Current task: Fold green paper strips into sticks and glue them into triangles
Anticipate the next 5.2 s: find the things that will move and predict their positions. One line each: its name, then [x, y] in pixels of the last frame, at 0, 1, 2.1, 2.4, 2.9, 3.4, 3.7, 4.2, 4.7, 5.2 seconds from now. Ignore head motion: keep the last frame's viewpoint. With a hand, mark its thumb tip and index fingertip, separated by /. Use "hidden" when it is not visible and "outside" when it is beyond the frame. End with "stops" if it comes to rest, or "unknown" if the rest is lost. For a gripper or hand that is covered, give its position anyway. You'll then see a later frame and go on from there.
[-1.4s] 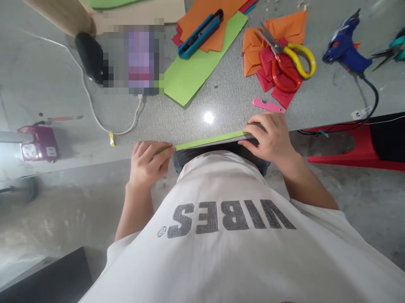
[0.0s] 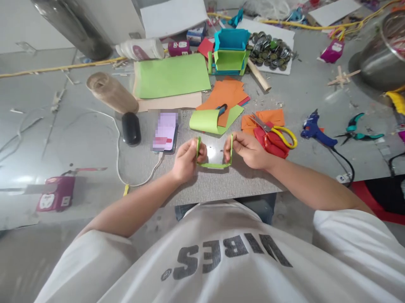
folded green paper strip: [215, 166] [218, 170] [205, 159] [203, 157] [203, 162] [202, 165] [207, 162] [207, 161] [207, 161] [211, 173]
left hand: [204, 140]/[198, 155] [215, 154]/[214, 161] [186, 126]/[183, 132] [176, 123]/[180, 129] [189, 127]/[189, 134] [198, 127]/[195, 142] [203, 132]/[199, 144] [206, 131]/[200, 144] [206, 132]/[201, 144] [209, 135]/[204, 149]
right hand: [229, 143]/[229, 152] [220, 161]/[224, 166] [227, 141]/[223, 142] [256, 138]/[250, 126] [204, 164]/[210, 167] [202, 170]/[209, 171] [214, 154]/[217, 152] [214, 152]/[214, 153] [213, 152]/[213, 153] [207, 161]/[207, 156]

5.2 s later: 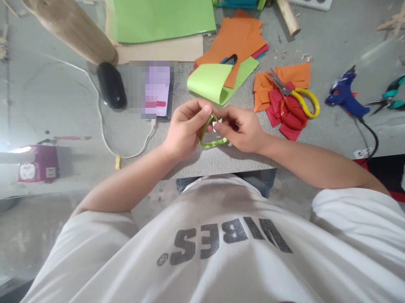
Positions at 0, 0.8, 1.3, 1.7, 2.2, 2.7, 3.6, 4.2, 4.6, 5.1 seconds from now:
folded green paper strip: [214, 144] [216, 126] [210, 146] [211, 139] [212, 138] [213, 128] [212, 134] [215, 141] [214, 139] [216, 135]
left hand: [214, 94]/[206, 114] [200, 111]/[193, 94] [201, 118]/[197, 117] [200, 120]/[201, 116] [200, 124]/[208, 113] [203, 123]/[210, 122] [207, 121]/[208, 126] [208, 122]/[209, 127] [208, 122]/[211, 126] [204, 124]/[213, 126]
right hand: [210, 128]/[210, 125] [238, 116]/[236, 111] [217, 154]/[215, 150] [215, 145]/[215, 149] [212, 148]/[214, 151] [212, 144]/[216, 147] [213, 149]/[216, 153] [219, 151]/[219, 156] [214, 151]/[223, 158] [213, 150]/[230, 152]

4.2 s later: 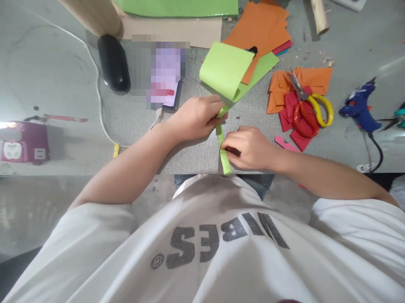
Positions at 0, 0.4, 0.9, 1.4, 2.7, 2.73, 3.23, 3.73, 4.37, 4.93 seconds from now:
folded green paper strip: [221, 139] [221, 137] [223, 133] [225, 131] [229, 137] [230, 137] [231, 130] [230, 131] [230, 137] [229, 139]
left hand: [216, 118]/[217, 124] [216, 118]/[218, 123] [212, 120]/[221, 122] [220, 122]/[231, 119] [238, 124]/[246, 119] [238, 121]/[246, 117] [236, 101]/[237, 118] [242, 113]/[228, 126] [241, 123]/[227, 128] [240, 120]/[232, 129]
right hand: [225, 150]/[223, 154] [220, 150]/[227, 157] [218, 148]/[236, 152] [220, 146]/[232, 151] [218, 147]/[226, 153] [219, 147]/[228, 153] [225, 144]/[234, 149] [223, 146]/[231, 150] [229, 139]/[238, 141] [332, 127]/[351, 104]

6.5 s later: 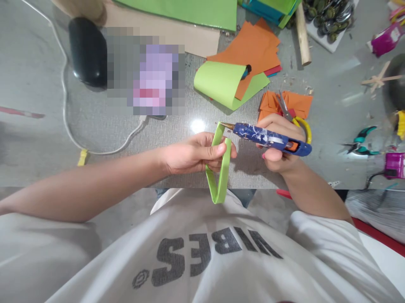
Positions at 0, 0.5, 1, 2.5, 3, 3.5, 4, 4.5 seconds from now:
folded green paper strip: [220, 173] [220, 172] [220, 172] [224, 156] [217, 135] [219, 145] stops
blue hot glue gun: [269, 139] [267, 139] [271, 139] [333, 115] stops
left hand: [245, 147]/[230, 162] [246, 145]/[231, 162] [242, 144]/[229, 162] [240, 148]/[223, 143] [229, 126]/[217, 125] [222, 149]/[218, 132] [232, 148]/[219, 138] [236, 147]/[219, 139]
right hand: [264, 161]/[259, 150] [260, 162]/[259, 149] [263, 160]/[261, 148] [341, 113]/[332, 99] [219, 149]/[219, 148] [221, 156]/[222, 158] [218, 159]/[224, 158] [215, 162]/[224, 158]

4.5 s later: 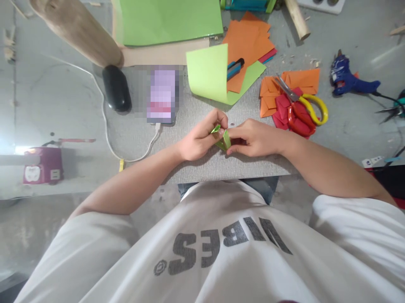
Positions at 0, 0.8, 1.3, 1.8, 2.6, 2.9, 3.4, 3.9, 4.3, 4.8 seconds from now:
left hand: [236, 135]/[222, 132] [237, 141]/[225, 135] [222, 155]/[231, 133] [236, 157]/[232, 133] [233, 151]/[227, 145] [232, 150]/[227, 145] [232, 149]/[228, 144] [231, 147]/[226, 144] [230, 151]/[231, 133] [237, 155]/[240, 126]
right hand: [223, 154]/[231, 149] [221, 154]/[230, 154] [221, 152]/[229, 154] [223, 148]/[231, 152] [224, 157]/[229, 157] [225, 155]/[228, 157] [224, 155]/[228, 157] [223, 159]/[228, 157] [231, 130]/[232, 132] [226, 140]/[218, 144]

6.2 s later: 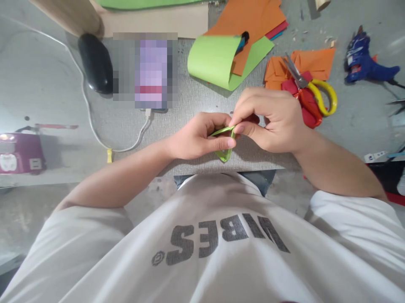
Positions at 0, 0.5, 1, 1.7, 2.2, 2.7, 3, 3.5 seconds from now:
folded green paper strip: [225, 141] [226, 143] [225, 140] [225, 132] [223, 127] [226, 130] [226, 132] [222, 121]
left hand: [251, 156]/[229, 145] [253, 159]/[232, 145] [247, 148]/[235, 140] [250, 137]/[228, 130] [245, 137]/[224, 133] [251, 143]/[229, 135] [250, 137]/[229, 130] [237, 127]/[224, 105]
right hand: [228, 127]/[229, 130] [223, 133]/[230, 135] [229, 119]/[226, 125] [243, 103]/[251, 121] [227, 125]/[223, 126] [247, 108]/[245, 122] [289, 61]/[272, 95] [224, 135]/[231, 112]

